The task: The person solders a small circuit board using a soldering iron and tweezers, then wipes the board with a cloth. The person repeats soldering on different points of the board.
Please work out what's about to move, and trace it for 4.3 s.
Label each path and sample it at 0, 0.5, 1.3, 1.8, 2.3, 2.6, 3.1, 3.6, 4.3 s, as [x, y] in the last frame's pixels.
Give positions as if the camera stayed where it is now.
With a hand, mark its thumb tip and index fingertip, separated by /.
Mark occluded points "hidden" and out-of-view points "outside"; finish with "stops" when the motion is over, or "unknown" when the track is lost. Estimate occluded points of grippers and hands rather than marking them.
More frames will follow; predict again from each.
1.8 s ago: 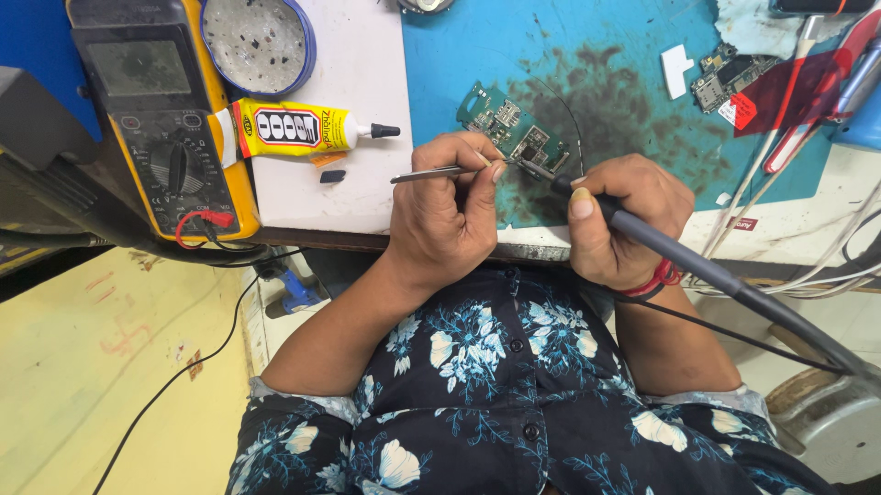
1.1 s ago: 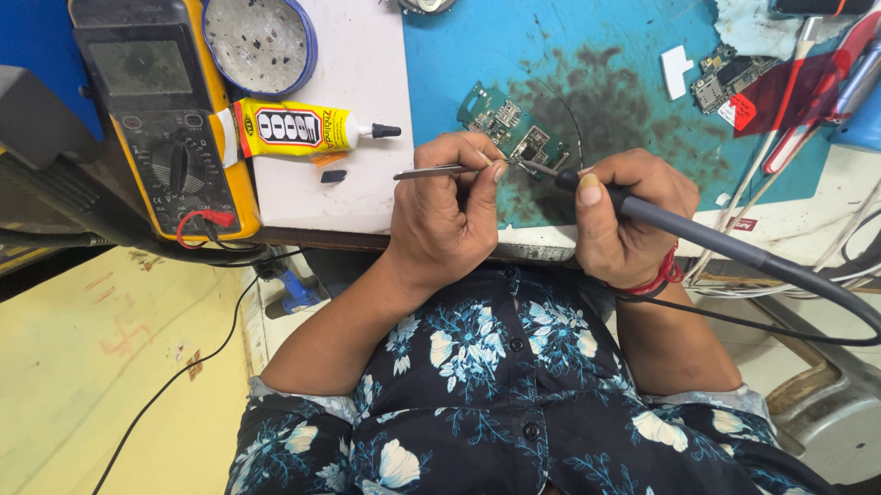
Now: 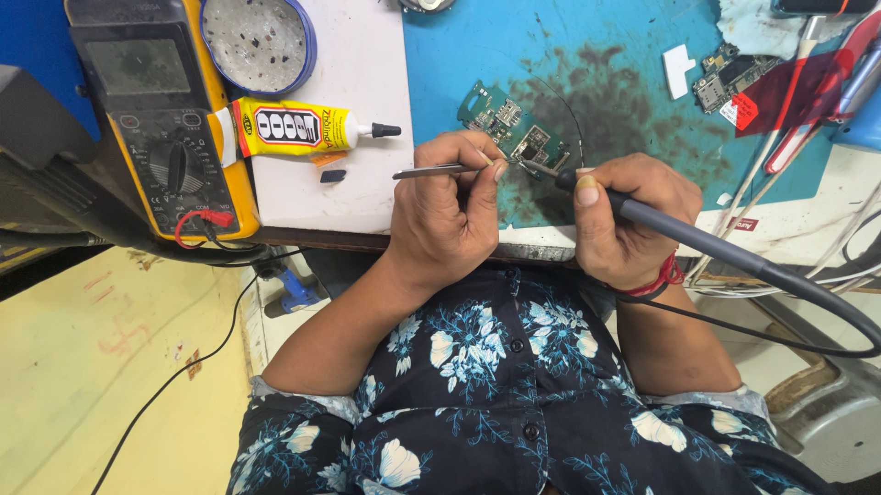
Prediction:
soldering iron with dark grey handle: [644, 214] [644, 217] [640, 223] [580, 225] [614, 247] stops
right hand: [587, 175]/[598, 183] [586, 177]/[598, 182] [593, 177]/[599, 180] [537, 174]/[555, 146] [566, 205]/[574, 200] [564, 201]/[573, 197] stops

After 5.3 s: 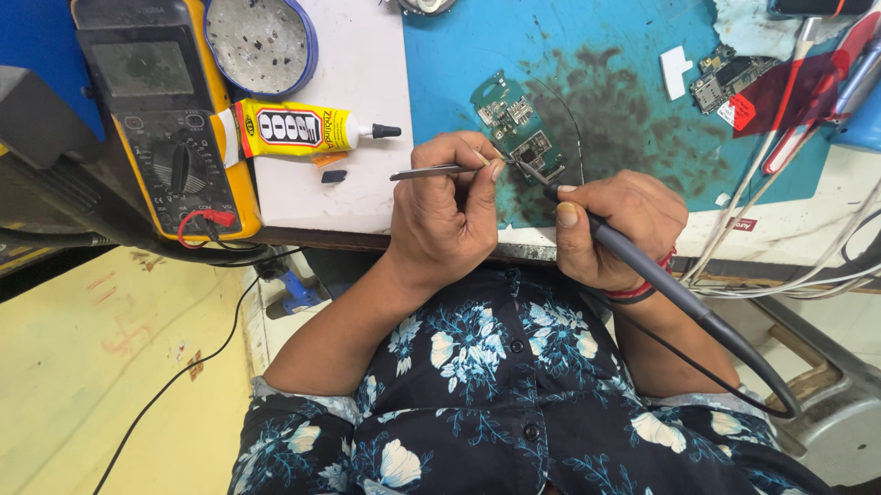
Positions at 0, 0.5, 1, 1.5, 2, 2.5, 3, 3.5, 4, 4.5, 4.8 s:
metal tweezers: [443, 170] [443, 169] [443, 169] [443, 169] [442, 169] [443, 168] [442, 169] [442, 168] [436, 160] stops
left hand: [494, 161]/[469, 153] [492, 161]/[467, 152] [493, 161]/[469, 153] [492, 162]/[467, 153] [493, 161]/[469, 153] [492, 162]/[470, 151] [492, 161]/[470, 153] [490, 161]/[469, 150] [484, 154]/[459, 142] stops

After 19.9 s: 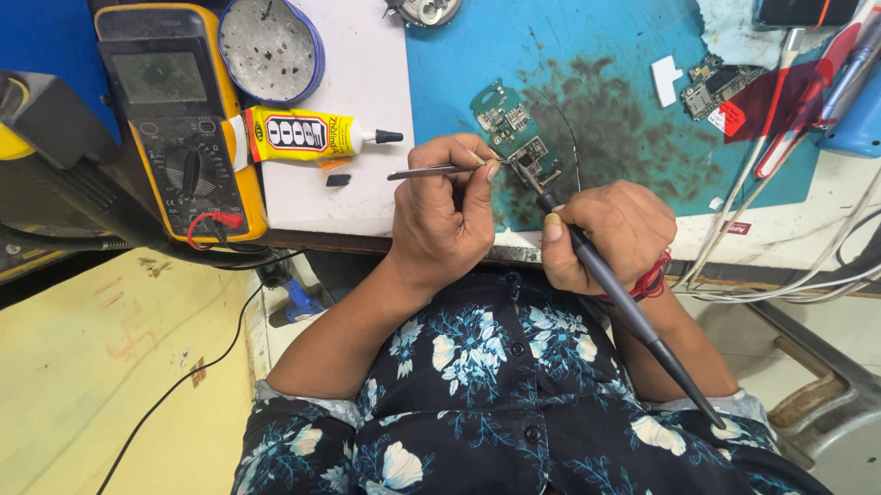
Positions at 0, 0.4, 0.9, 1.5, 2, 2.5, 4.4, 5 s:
soldering iron with dark grey handle: [588, 256] [599, 239] [595, 253] [591, 252] [590, 254] [606, 245] outside outside
metal tweezers: [442, 170] [441, 168] [442, 166] [442, 167] [444, 168] [449, 176] [381, 256] [634, 12]
left hand: [490, 162]/[466, 154] [490, 162]/[466, 150] [491, 160]/[467, 148] [489, 159]/[465, 147] [492, 162]/[468, 151] [495, 169]/[472, 158] [420, 256]/[397, 239] [492, 159]/[537, 81]
right hand: [554, 209]/[572, 212] [559, 202]/[584, 191] [563, 203]/[582, 211] [558, 202]/[576, 211] [557, 204]/[575, 212] [573, 195]/[601, 187] outside [624, 30]/outside

